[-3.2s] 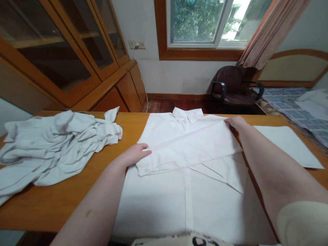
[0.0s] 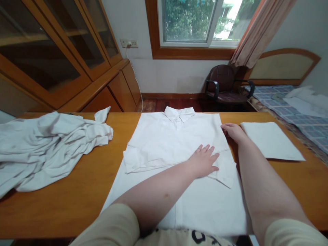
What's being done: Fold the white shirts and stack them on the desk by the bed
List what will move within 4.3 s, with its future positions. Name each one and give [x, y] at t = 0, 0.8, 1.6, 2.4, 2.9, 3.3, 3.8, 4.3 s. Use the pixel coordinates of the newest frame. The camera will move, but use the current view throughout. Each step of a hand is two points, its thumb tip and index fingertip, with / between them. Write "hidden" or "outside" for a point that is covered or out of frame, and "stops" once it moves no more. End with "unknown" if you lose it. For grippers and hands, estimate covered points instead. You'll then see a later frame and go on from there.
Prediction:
right hand: [219, 126]/[221, 130] [222, 124]/[223, 125] [214, 118]/[218, 117] unknown

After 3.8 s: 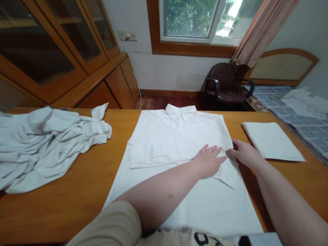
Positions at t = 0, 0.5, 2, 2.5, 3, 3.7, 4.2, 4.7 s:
left hand: [219, 164]/[225, 156] [220, 166]/[224, 151] [157, 151]/[155, 138] [145, 148]/[141, 143] [133, 139]/[132, 138] stops

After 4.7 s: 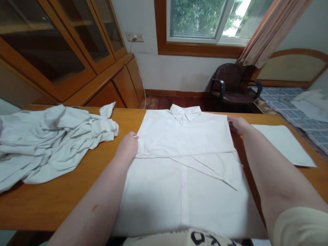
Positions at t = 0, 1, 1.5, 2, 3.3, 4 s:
white collared button-up shirt: [184, 162] [189, 166] [183, 143] [199, 163] [184, 163] [185, 164]
left hand: [137, 137]/[137, 137] [217, 118]/[212, 117] [226, 117]/[221, 118] [217, 117]/[215, 117] [212, 142]/[215, 128] [144, 163]/[152, 156]

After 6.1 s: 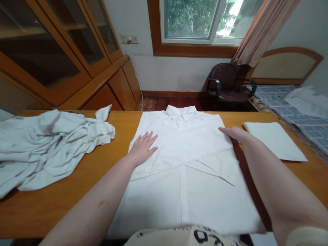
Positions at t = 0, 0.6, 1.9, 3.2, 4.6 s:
right hand: [219, 130]/[222, 134] [222, 134]/[226, 139] [180, 145]/[180, 130] [195, 127]/[201, 119] [209, 124]/[217, 118]

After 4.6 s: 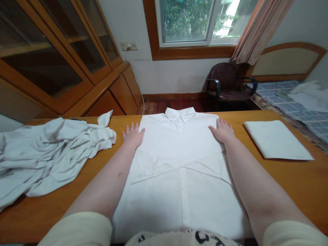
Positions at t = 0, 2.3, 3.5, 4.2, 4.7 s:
white collared button-up shirt: [183, 165] [183, 169] [182, 172] [183, 166] [184, 169]
left hand: [145, 128]/[137, 123] [133, 128]/[128, 119] [135, 137]/[133, 132] [139, 138]/[139, 136] [139, 139]/[137, 137]
right hand: [209, 125]/[217, 119] [227, 122]/[230, 118] [229, 132]/[233, 127] [225, 128]/[228, 125] [227, 130]/[229, 129]

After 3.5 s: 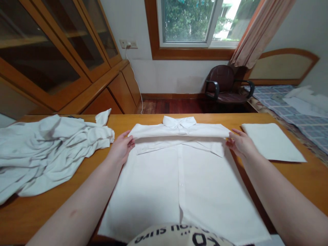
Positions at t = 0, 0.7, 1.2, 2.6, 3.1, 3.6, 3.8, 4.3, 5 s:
white collared button-up shirt: [181, 172] [182, 166] [182, 169] [179, 163] [180, 164] [180, 168] stops
left hand: [134, 137]/[132, 131] [138, 138]/[138, 135] [138, 139]/[136, 136] [137, 128]/[134, 125] [135, 132]/[136, 131] [135, 153]/[137, 150] [137, 153]/[139, 148] [131, 169]/[137, 170] [163, 156]/[168, 151]
right hand: [227, 133]/[231, 128] [223, 129]/[226, 126] [225, 131]/[227, 130] [217, 125]/[219, 124] [222, 131]/[220, 130] [223, 143]/[220, 144] [220, 146]/[220, 144] [225, 165]/[227, 168] [199, 155]/[197, 154]

